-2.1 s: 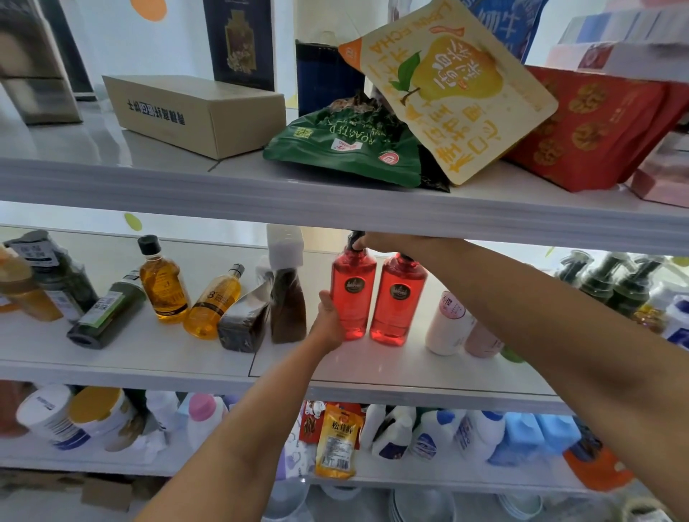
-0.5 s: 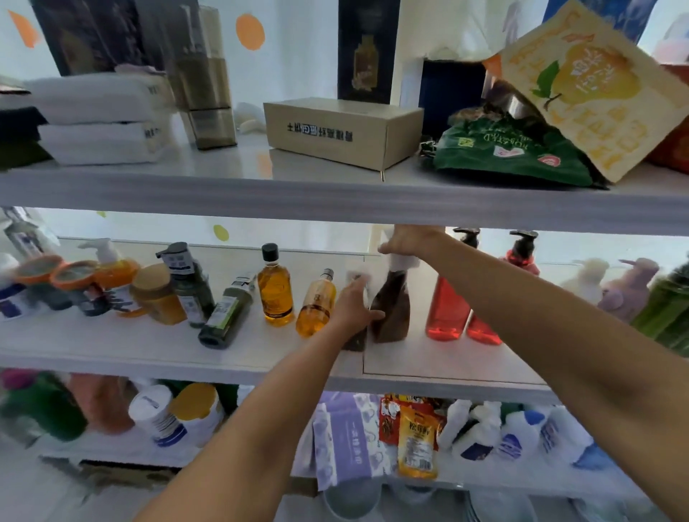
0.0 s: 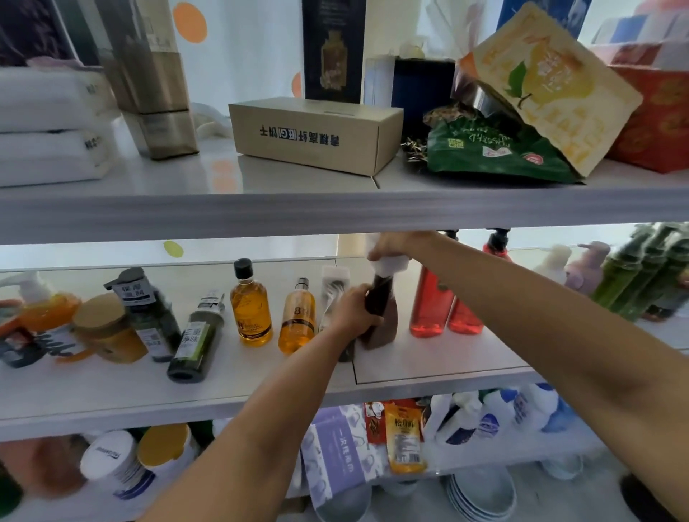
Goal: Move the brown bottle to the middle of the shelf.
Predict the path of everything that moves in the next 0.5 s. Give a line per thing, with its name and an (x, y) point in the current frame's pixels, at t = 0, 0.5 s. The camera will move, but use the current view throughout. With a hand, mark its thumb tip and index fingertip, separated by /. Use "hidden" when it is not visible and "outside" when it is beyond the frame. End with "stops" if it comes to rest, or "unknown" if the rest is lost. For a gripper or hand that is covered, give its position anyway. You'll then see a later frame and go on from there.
right hand: (375, 251)/(386, 244) (385, 235)/(397, 225)

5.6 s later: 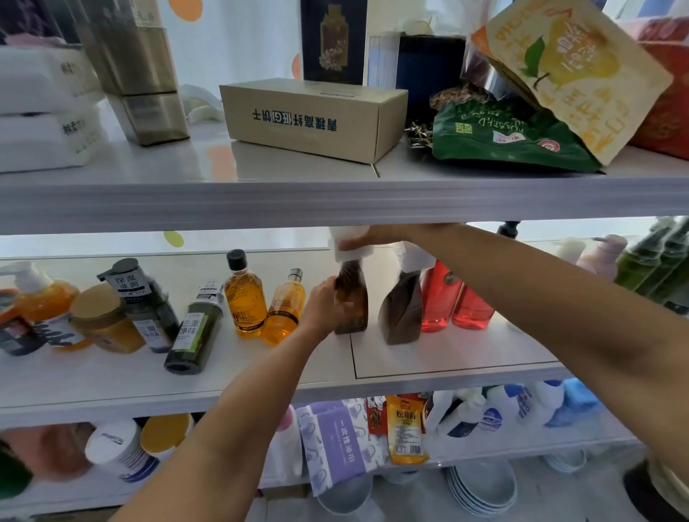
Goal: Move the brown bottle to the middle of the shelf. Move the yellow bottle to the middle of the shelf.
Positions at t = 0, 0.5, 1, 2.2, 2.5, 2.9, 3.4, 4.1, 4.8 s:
brown bottle with white top: (405, 298) (406, 297) (393, 299) (394, 290) (392, 288) (394, 288) (392, 289) (363, 288) (363, 288)
brown bottle with white top: (350, 288) (338, 290) (338, 281) (335, 295) stops
left hand: (352, 301)/(343, 284) (338, 304)/(332, 283) (366, 307)/(353, 297) (376, 307)/(370, 280) (380, 298)/(374, 279) (380, 300)/(377, 287) (376, 303)/(373, 284) (294, 325)/(280, 303) (301, 320)/(279, 329)

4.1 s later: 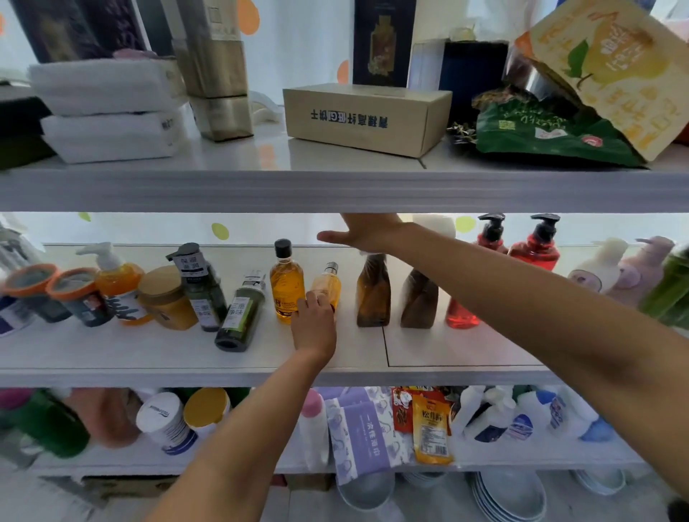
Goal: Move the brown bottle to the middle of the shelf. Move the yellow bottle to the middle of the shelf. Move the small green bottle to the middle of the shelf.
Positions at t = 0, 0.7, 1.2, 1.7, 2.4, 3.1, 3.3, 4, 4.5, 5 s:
yellow bottle with black cap: (326, 286) (311, 299) (285, 280) (259, 272) (163, 264) stops
small green pump bottle: (241, 315) (241, 315) (241, 315) (241, 315) (241, 315) (239, 313) (236, 312) (254, 287) (251, 289) (240, 283)
left hand: (331, 312)/(319, 292) (338, 308)/(316, 317) (332, 320)/(313, 309) (290, 296)/(269, 288) (305, 306)/(292, 277) (235, 321)/(228, 327) (235, 322)/(230, 325) (263, 320)/(256, 317) (264, 316)/(259, 312) (210, 321)/(196, 312)
right hand: (319, 232)/(342, 216) (321, 249)/(320, 246) (326, 246)/(331, 247) (318, 250)/(321, 247) (278, 263)/(293, 243) (231, 291)/(245, 275) (229, 287)/(241, 266) (251, 256)/(263, 232) (244, 273)/(250, 250) (172, 270)/(184, 258)

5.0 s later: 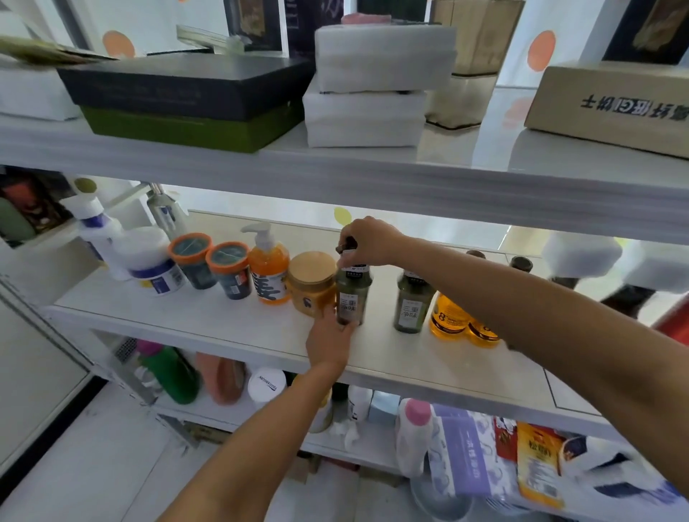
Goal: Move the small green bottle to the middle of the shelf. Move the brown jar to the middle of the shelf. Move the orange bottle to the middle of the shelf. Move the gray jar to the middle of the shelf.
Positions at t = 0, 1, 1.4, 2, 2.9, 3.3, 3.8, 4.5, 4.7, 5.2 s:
small green pump bottle: (352, 291) (355, 276) stops
brown jar with gold lid: (313, 282) (313, 290) (310, 287) (323, 289) (298, 299) stops
orange pump bottle: (269, 271) (269, 271) (269, 271) (269, 271) (298, 276) (299, 290) stops
left hand: (354, 317)/(337, 304) (327, 328)/(293, 301) (318, 323)/(297, 289) (296, 307)/(288, 291) (272, 292)/(265, 283) (232, 296)/(219, 281) (245, 296)/(243, 285) (195, 292)/(183, 273) (202, 289)/(189, 272) (210, 288)/(206, 270)
right hand: (337, 263)/(343, 250) (283, 267)/(295, 240) (283, 282)/(311, 257) (291, 274)/(317, 239) (269, 253)/(283, 237) (200, 265)/(228, 249) (230, 271)/(249, 249) (193, 266)/(185, 238) (183, 266)/(192, 234) (188, 264)/(215, 228)

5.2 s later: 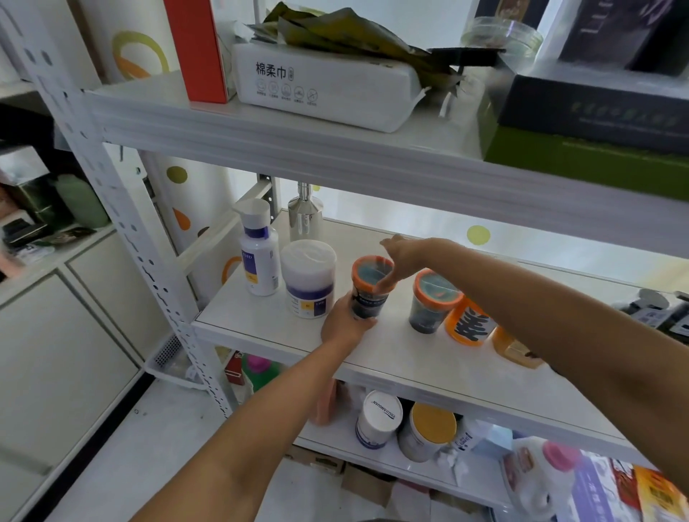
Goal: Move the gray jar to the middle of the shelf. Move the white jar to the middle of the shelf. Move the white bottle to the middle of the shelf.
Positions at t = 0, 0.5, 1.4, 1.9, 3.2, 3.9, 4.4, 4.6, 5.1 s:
gray jar with orange rim: (434, 301) (433, 303) (431, 304) (422, 315) stops
gray jar with orange rim: (370, 287) (386, 288) (386, 288) (381, 294) stops
white jar with blue band: (308, 278) (308, 278) (308, 278) (308, 278) (338, 276) stops
white bottle with blue label: (258, 252) (258, 252) (258, 252) (258, 252) (258, 252) (258, 252) (258, 252) (257, 255) (289, 257)
left hand: (376, 314)/(361, 291) (388, 309)/(367, 294) (387, 308)/(366, 292) (367, 320)/(347, 307) (328, 294)/(318, 275) (324, 304)/(308, 279) (264, 290)/(249, 293) (260, 282)/(236, 267) (292, 279)/(277, 274)
right hand: (371, 290)/(381, 246) (424, 310)/(418, 267) (446, 316)/(419, 273) (386, 291)/(387, 230) (331, 275)/(334, 235) (333, 274)/(331, 234) (258, 224)/(279, 196) (233, 223)/(248, 198) (273, 229)/(283, 205)

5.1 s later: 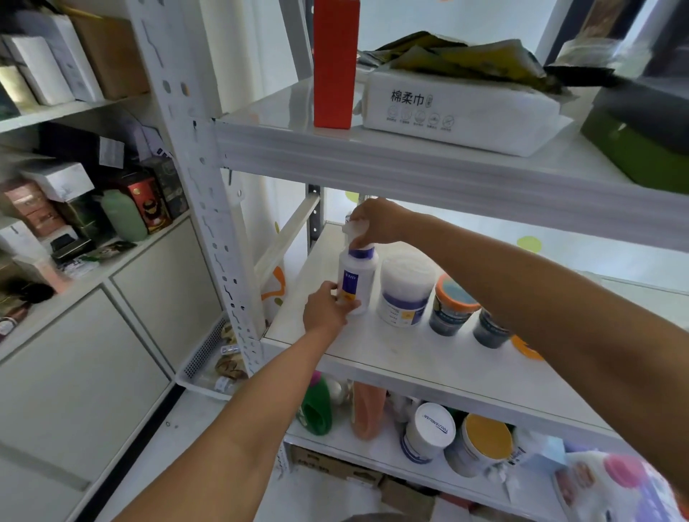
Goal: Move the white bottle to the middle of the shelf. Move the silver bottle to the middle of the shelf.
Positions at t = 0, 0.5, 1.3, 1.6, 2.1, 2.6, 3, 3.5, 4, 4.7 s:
silver metal pump bottle: (361, 235) (361, 235) (350, 233) (333, 236) (316, 252) (307, 268) (313, 270) stops
left hand: (359, 294)/(340, 289) (340, 307)/(333, 288) (346, 265)/(331, 242) (340, 258)/(326, 244) (322, 278)/(309, 262) (319, 294)/(298, 277) (323, 294)/(302, 277) (322, 298)/(297, 276) (328, 298)/(310, 281) (326, 299)/(304, 276)
right hand: (348, 246)/(352, 221) (356, 202)/(368, 209) (355, 192)/(352, 191) (337, 199)/(333, 199) (312, 219)/(311, 211) (300, 240)/(321, 223) (298, 233)/(320, 226) (308, 226)/(328, 230) (318, 241)/(324, 226) (304, 241)/(319, 220)

